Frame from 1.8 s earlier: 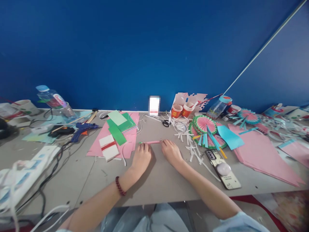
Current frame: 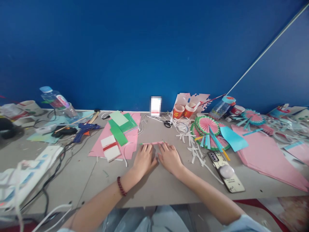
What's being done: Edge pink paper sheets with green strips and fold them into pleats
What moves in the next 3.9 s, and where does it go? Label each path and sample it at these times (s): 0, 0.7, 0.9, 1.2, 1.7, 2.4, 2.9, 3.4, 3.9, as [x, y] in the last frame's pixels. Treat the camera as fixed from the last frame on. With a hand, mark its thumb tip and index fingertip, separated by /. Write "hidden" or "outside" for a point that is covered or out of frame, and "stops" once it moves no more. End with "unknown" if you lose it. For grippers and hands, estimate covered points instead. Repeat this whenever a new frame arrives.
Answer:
folded pink paper strip: [155, 143] [157, 142] [158, 144] [158, 144] [156, 151] [157, 151] [157, 150] [157, 151] [158, 147]
left hand: [155, 157]/[155, 148] [152, 145]/[153, 143] [151, 145]/[153, 145] [150, 144]/[154, 144] [158, 151]/[159, 150] [158, 149]/[159, 152] [158, 149]/[158, 152] [157, 150]/[157, 148] [152, 149]/[154, 149]
right hand: [159, 154]/[158, 144] [164, 144]/[161, 143] [164, 144]/[161, 143] [164, 142]/[162, 142] [164, 142]/[163, 142] [162, 147]/[160, 144] [162, 147]/[160, 143] [163, 148]/[161, 147] [165, 145]/[164, 146]

